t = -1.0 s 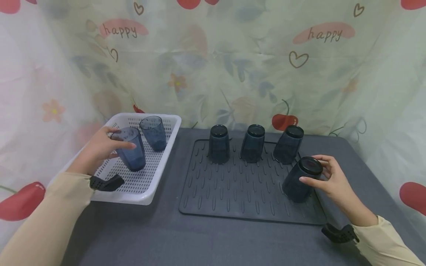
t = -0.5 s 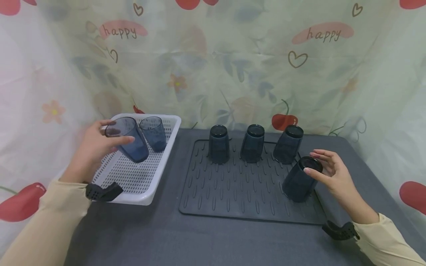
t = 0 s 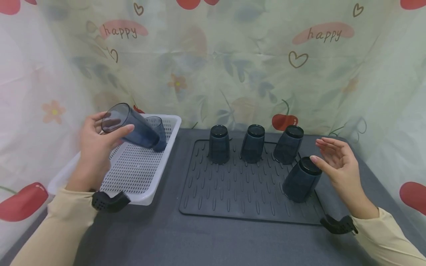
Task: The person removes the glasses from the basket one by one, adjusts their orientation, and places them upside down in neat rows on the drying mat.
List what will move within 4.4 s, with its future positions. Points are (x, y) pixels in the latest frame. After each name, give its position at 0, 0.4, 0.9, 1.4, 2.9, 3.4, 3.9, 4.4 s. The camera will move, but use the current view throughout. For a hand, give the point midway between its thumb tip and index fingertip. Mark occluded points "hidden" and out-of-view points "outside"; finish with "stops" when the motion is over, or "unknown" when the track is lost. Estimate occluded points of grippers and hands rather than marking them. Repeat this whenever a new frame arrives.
dark blue translucent glass: (132, 126) (147, 124) (177, 133) (203, 143) (230, 163) (234, 165) (238, 173) (242, 179)
left hand: (124, 119) (135, 118) (162, 128) (186, 139) (215, 155) (217, 156) (222, 172) (230, 185)
right hand: (313, 149) (312, 144) (293, 146) (272, 153) (242, 168) (246, 169) (255, 168) (255, 167)

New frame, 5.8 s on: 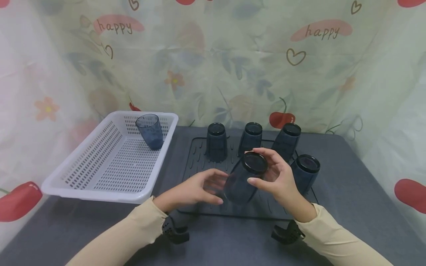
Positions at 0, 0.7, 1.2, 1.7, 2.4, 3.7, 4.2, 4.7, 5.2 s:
dark blue translucent glass: (246, 178) (252, 174) (255, 168) (257, 170) (255, 172) stops
left hand: (225, 185) (212, 182) (210, 184) (211, 184) (211, 184) (212, 184) (212, 182) (210, 171) (189, 134)
right hand: (249, 163) (256, 160) (257, 153) (256, 153) (254, 156) (254, 159) stops

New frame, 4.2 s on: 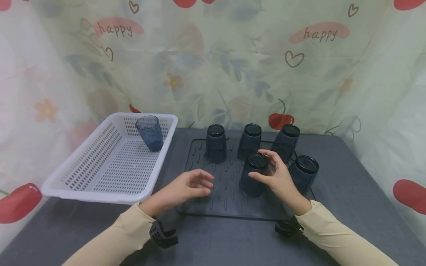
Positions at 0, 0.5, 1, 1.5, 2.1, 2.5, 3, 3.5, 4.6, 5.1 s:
left hand: (212, 183) (209, 172) (189, 135) (169, 111) (152, 104) (144, 105) (143, 107) (139, 108) (148, 119) (148, 121)

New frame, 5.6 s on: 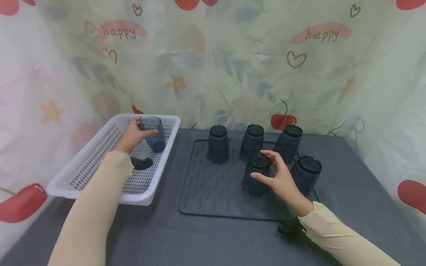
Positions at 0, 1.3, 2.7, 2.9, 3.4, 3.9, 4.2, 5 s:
dark blue translucent glass: (154, 134) (154, 134) (151, 137) (150, 137) (147, 137) (143, 131) (143, 130) (155, 123)
left hand: (151, 124) (152, 125) (150, 127) (150, 128) (152, 128) (143, 120) (143, 119) (154, 115)
right hand: (255, 161) (255, 161) (255, 160) (255, 161) (255, 161) (256, 159) (260, 157) (267, 152)

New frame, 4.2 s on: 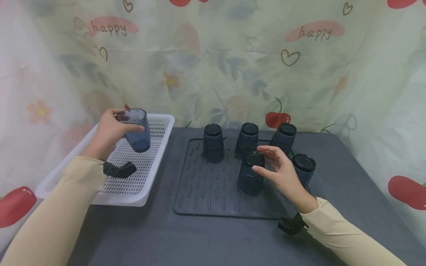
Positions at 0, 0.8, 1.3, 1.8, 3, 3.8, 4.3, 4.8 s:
dark blue translucent glass: (136, 130) (148, 123) (170, 124) (195, 131) (226, 147) (230, 148) (236, 150) (234, 157)
left hand: (136, 119) (147, 114) (163, 118) (183, 127) (214, 140) (216, 141) (215, 150) (223, 169)
right hand: (255, 156) (262, 150) (261, 149) (255, 151) (239, 156) (240, 157) (250, 151) (251, 145)

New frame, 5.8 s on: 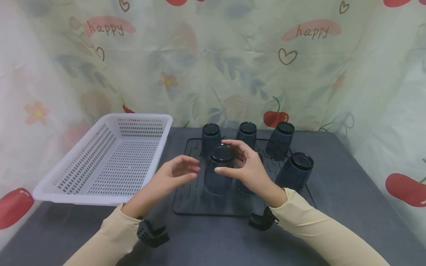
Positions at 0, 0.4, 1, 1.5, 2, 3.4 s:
dark blue translucent glass: (219, 170) (213, 170) (209, 173) stops
left hand: (199, 167) (194, 172) stops
right hand: (220, 154) (213, 155) (209, 159) (208, 159) stops

